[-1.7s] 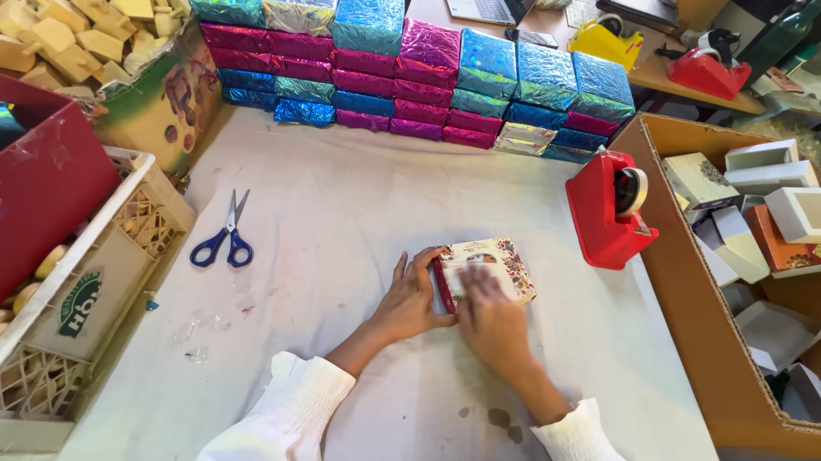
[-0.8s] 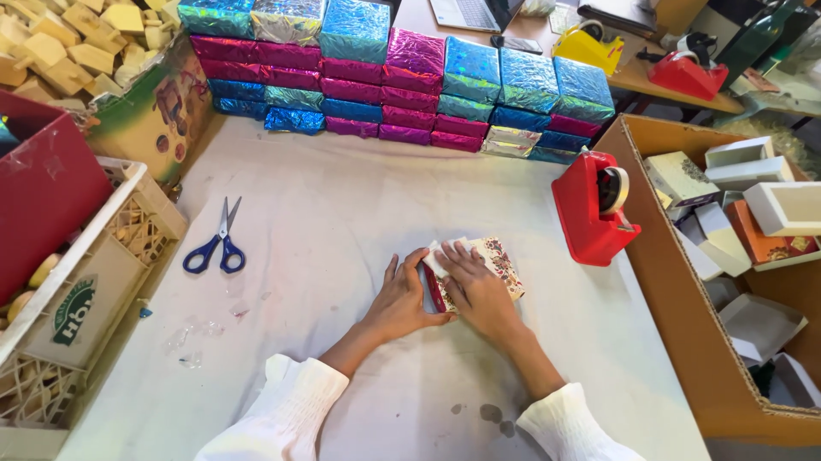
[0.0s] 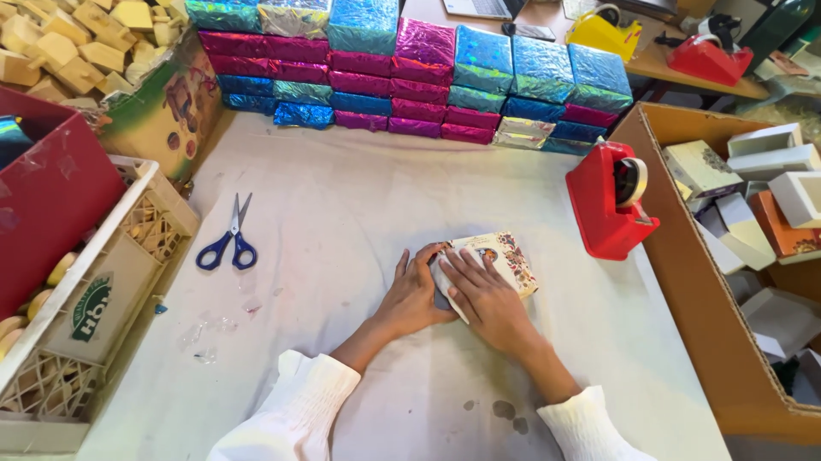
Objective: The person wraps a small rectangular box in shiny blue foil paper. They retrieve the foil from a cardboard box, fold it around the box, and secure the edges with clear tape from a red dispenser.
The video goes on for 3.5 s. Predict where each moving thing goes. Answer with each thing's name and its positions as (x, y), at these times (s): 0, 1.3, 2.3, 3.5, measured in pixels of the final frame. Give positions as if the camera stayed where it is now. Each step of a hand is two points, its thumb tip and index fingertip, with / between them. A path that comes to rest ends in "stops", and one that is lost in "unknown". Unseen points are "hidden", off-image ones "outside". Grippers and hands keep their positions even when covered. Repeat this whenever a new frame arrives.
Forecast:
white wiping cloth: (448, 278) (509, 244) (538, 239) (624, 297)
right hand: (452, 292)/(443, 261) (490, 268)/(497, 239) (546, 252)/(541, 232) (462, 286)/(470, 245)

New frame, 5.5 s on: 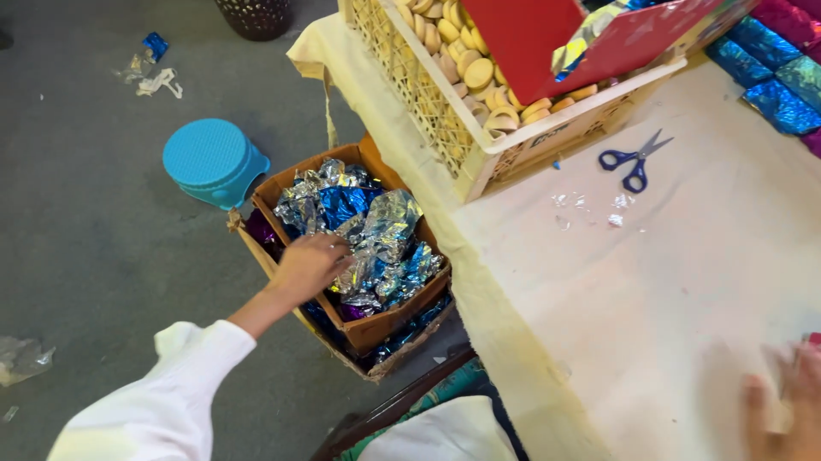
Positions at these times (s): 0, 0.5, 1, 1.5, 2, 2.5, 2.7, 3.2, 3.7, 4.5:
crumpled blue foil scrap: (346, 205) (346, 205) (346, 205) hidden hidden hidden hidden (395, 225) (408, 209) (413, 257)
crumpled silver foil scrap: (385, 230) (385, 230) (385, 230) (385, 230) (413, 221) (382, 222) (391, 223) stops
cardboard box of foil scraps: (353, 250) (353, 250) (375, 254) (387, 257) (388, 263) (385, 264) (388, 265) (392, 265) (393, 266) (399, 247)
left hand: (351, 263)/(344, 255) (371, 279)/(382, 253) (395, 247)/(383, 206) (413, 337)/(408, 317) (418, 274)/(430, 259) (395, 265)/(366, 265) (419, 241)/(408, 236) (391, 243)/(391, 232) (372, 197)/(375, 198) (409, 308)/(410, 298)
right hand: (755, 374)/(793, 353) (423, 326)/(415, 290) (433, 362)/(430, 343) (414, 325)/(413, 300) (423, 338)/(429, 326) (423, 343)/(428, 331) (422, 342)/(427, 330) (422, 341)/(426, 331) (423, 338)/(429, 312) (435, 340)/(420, 306)

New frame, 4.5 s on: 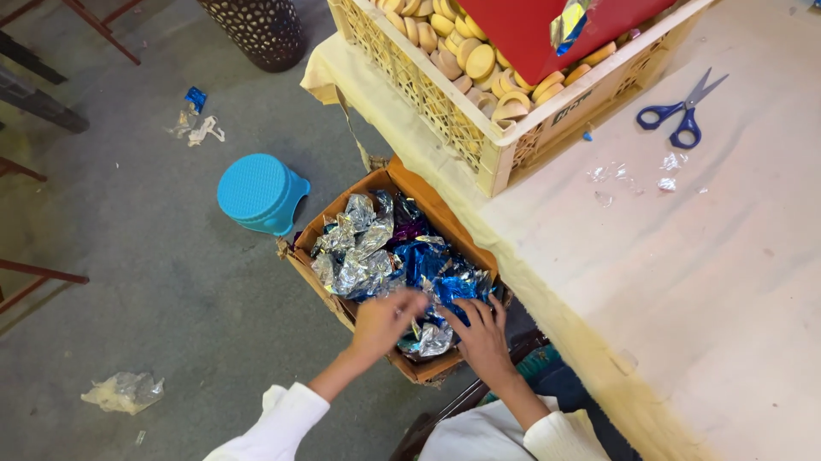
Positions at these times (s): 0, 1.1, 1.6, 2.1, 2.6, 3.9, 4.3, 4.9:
blue foil sheet with silver back: (434, 314) (437, 316) (433, 307) (448, 315) (475, 315) (489, 324) (486, 319) (510, 321)
left hand: (427, 312)/(426, 302) (414, 262)/(413, 273) (401, 259)/(392, 252) (419, 299)/(409, 242) (432, 322)/(417, 263) (437, 336)/(446, 315) (422, 280)/(433, 259) (427, 270)/(426, 264)
right hand: (464, 339)/(440, 308) (455, 362)/(440, 345) (462, 369)/(473, 321) (475, 341)/(494, 308) (521, 323)/(530, 307) (484, 364)/(461, 323) (498, 371)/(476, 332) (526, 344)/(522, 340)

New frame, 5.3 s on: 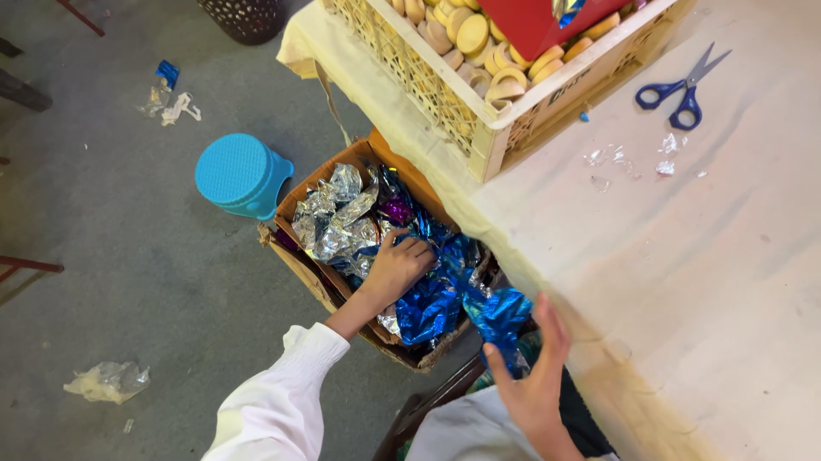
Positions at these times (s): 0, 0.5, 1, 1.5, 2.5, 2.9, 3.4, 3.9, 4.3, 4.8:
blue foil sheet with silver back: (494, 314) (453, 322) (503, 367) (765, 388) (806, 393) (794, 386) outside outside outside outside
left hand: (431, 265)/(427, 261) (422, 269)/(424, 268) (407, 236)/(410, 225) outside outside outside outside outside outside outside
right hand: (491, 338)/(539, 303) (458, 288)/(458, 272) (505, 332)/(502, 313) outside outside outside outside outside outside outside

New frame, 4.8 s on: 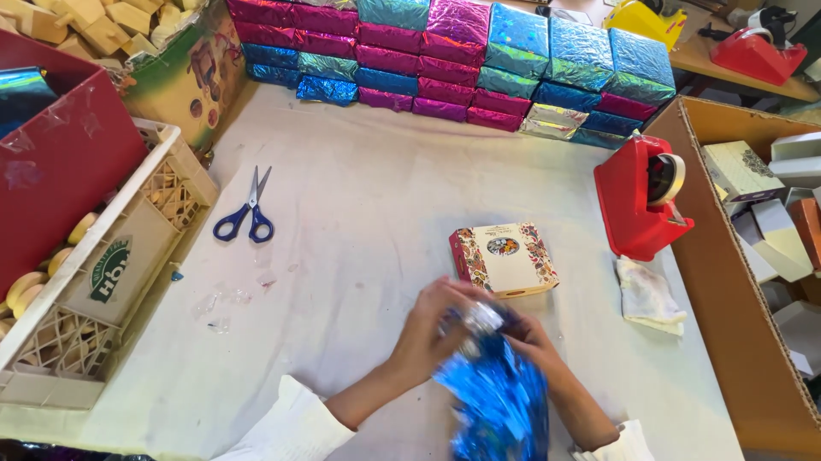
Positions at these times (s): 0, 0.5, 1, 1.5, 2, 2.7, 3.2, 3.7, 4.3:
blue foil sheet with silver back: (494, 384) (510, 325) (486, 340) (489, 343) (493, 347) (496, 344) (489, 350) (485, 360) (481, 367)
left hand: (475, 329)/(461, 311) (457, 310)/(445, 255) (459, 320)/(468, 260) (449, 300)/(440, 250) (449, 303)/(453, 257) (460, 301)/(447, 257) (458, 297)/(453, 263) (450, 281)/(439, 271) (457, 285)/(451, 280)
right hand: (500, 335)/(488, 307) (624, 260)/(580, 234) (491, 283)/(486, 255) (471, 296)/(472, 278) (472, 297)/(478, 285) (499, 281)/(505, 275) (482, 292)/(483, 280) (481, 291)/(481, 277) (474, 298)/(484, 290)

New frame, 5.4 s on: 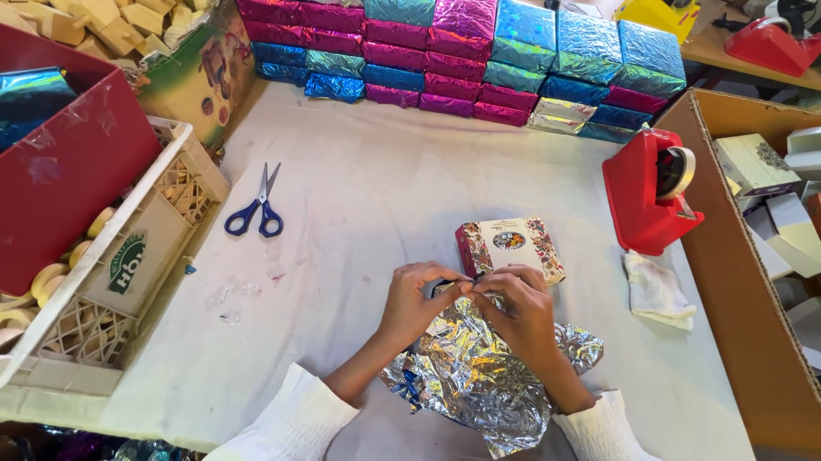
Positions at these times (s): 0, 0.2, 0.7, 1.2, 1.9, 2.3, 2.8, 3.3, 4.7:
blue foil sheet with silver back: (485, 366) (485, 366) (482, 366) (486, 368) (484, 368) (476, 367) (476, 365) (477, 363) (515, 287)
left hand: (467, 286)/(462, 279) (464, 283)/(457, 277) (458, 275)/(453, 271) (467, 285)/(467, 279) (466, 289)/(464, 283) (450, 265)/(452, 259) (456, 278)/(456, 265) (447, 263)/(442, 252) (447, 268)/(439, 231)
right hand: (474, 297)/(482, 286) (472, 300)/(478, 293) (488, 289)/(494, 283) (476, 292)/(483, 282) (475, 297)/(483, 290) (465, 301)/(486, 288) (473, 295)/(488, 275) (481, 288)/(490, 285) (557, 248)/(569, 238)

